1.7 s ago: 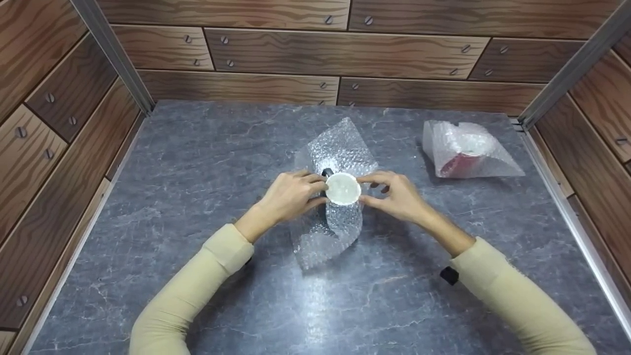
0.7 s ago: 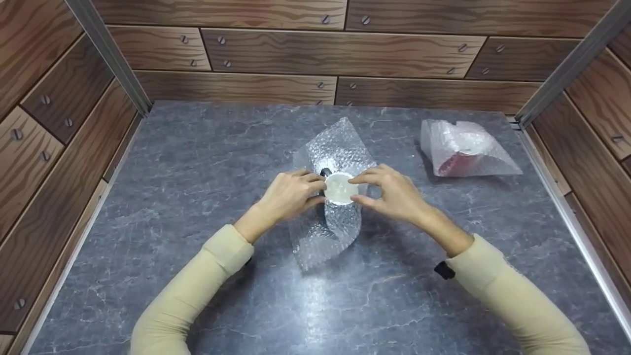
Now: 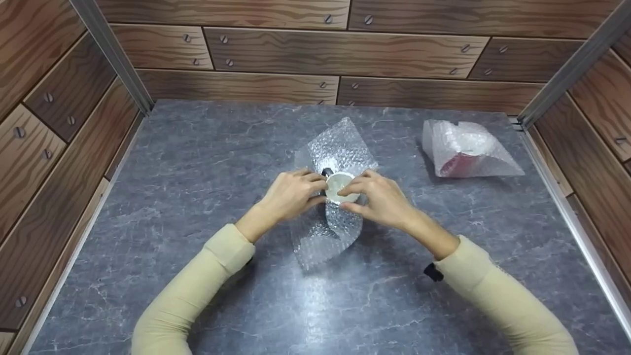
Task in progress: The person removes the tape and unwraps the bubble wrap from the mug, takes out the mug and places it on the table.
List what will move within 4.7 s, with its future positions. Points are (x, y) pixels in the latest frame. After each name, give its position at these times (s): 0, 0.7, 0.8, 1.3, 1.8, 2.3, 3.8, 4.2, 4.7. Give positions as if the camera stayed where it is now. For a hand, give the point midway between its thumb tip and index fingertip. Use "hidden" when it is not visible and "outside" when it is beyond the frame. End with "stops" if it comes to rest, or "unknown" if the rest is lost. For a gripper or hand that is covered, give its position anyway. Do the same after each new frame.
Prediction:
clear bubble wrap sheet: (334, 202) (334, 202) (334, 202) (336, 202) (337, 203) (338, 205) (343, 210) stops
right hand: (348, 206) (349, 209) (350, 208) (361, 208) (371, 210) (380, 222) (390, 222) (379, 224) (384, 229)

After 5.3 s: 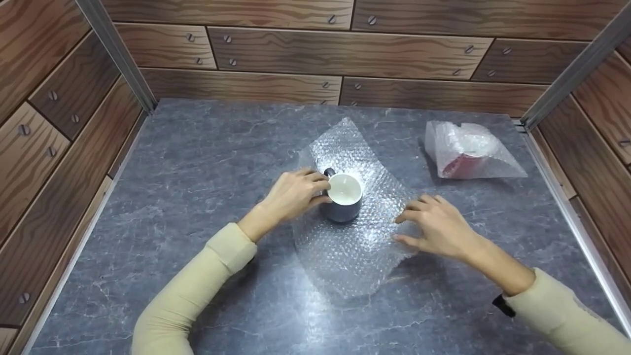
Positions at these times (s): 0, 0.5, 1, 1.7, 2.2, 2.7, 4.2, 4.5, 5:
left hand: (339, 200) (339, 200) (339, 200) (339, 200) (338, 200) (339, 200) (339, 200) (337, 200) (322, 201)
right hand: (403, 235) (412, 243) (414, 252) (414, 251) (401, 229) (379, 213) (345, 197) stops

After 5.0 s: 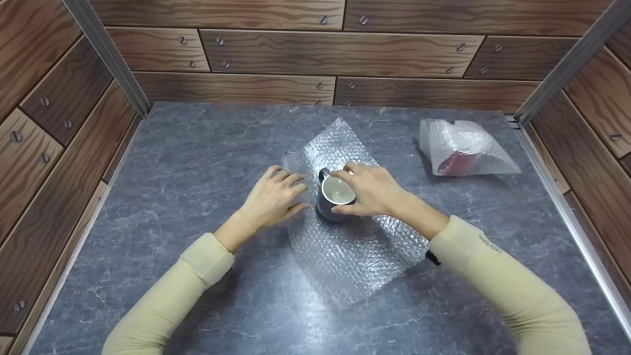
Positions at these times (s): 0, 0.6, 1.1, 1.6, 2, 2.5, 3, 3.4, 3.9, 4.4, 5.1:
dark blue mug with white inside: (336, 198) (336, 198) (336, 199) (336, 198) (336, 198) (340, 198) (359, 198) (382, 198) (408, 198) (429, 201) (459, 203)
left hand: (317, 201) (305, 207) (304, 220) (306, 225) stops
right hand: (340, 197) (340, 197) (340, 197) (339, 198) (338, 199) (345, 199) (363, 198) (383, 199) (410, 199) (431, 200) (460, 203)

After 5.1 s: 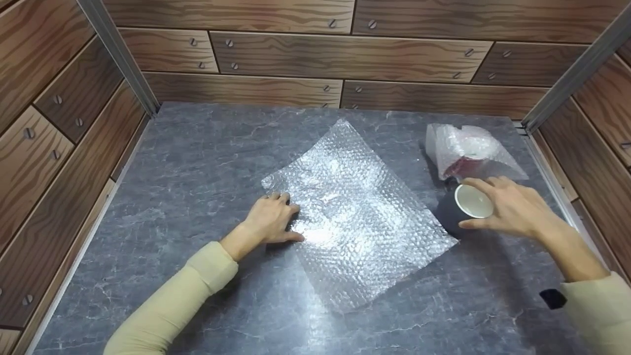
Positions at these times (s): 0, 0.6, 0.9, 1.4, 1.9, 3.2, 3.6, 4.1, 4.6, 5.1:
dark blue mug with white inside: (465, 208) (488, 213) (497, 214) (503, 217) (504, 218) hidden (507, 218) stops
right hand: (467, 208) (488, 214) (496, 215) (502, 217) (504, 217) (445, 210) (425, 221) (415, 237) (412, 243) (408, 248)

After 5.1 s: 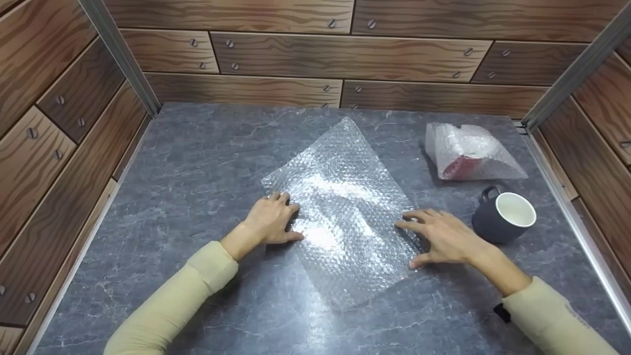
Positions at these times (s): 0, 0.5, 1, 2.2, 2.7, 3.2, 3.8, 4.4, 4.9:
clear bubble wrap sheet: (349, 212) (343, 210) (332, 204) (318, 189) (313, 187) (307, 186) (299, 182) (286, 177) (277, 174)
left hand: (311, 225) (308, 221) (309, 228) (305, 255) (296, 250) (287, 245) (276, 235) (299, 232) (307, 235)
right hand: (408, 247) (402, 248) (390, 245) (365, 234) (367, 235) (367, 238) (354, 237) (338, 234) (327, 233)

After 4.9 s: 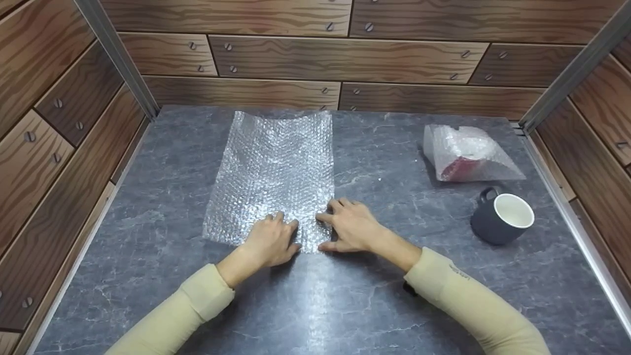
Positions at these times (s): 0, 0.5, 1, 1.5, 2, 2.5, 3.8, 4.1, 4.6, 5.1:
clear bubble wrap sheet: (276, 177) (272, 175) (269, 174) (259, 172) (245, 169) (240, 167) (210, 160) (204, 158) (197, 157) (194, 157)
left hand: (306, 238) (304, 237) (302, 235) (291, 233) (278, 228) (272, 224) (242, 214) (237, 212) (230, 210) (228, 210)
right hand: (325, 235) (320, 234) (319, 232) (337, 217) (368, 194) (400, 176) (456, 155) stops

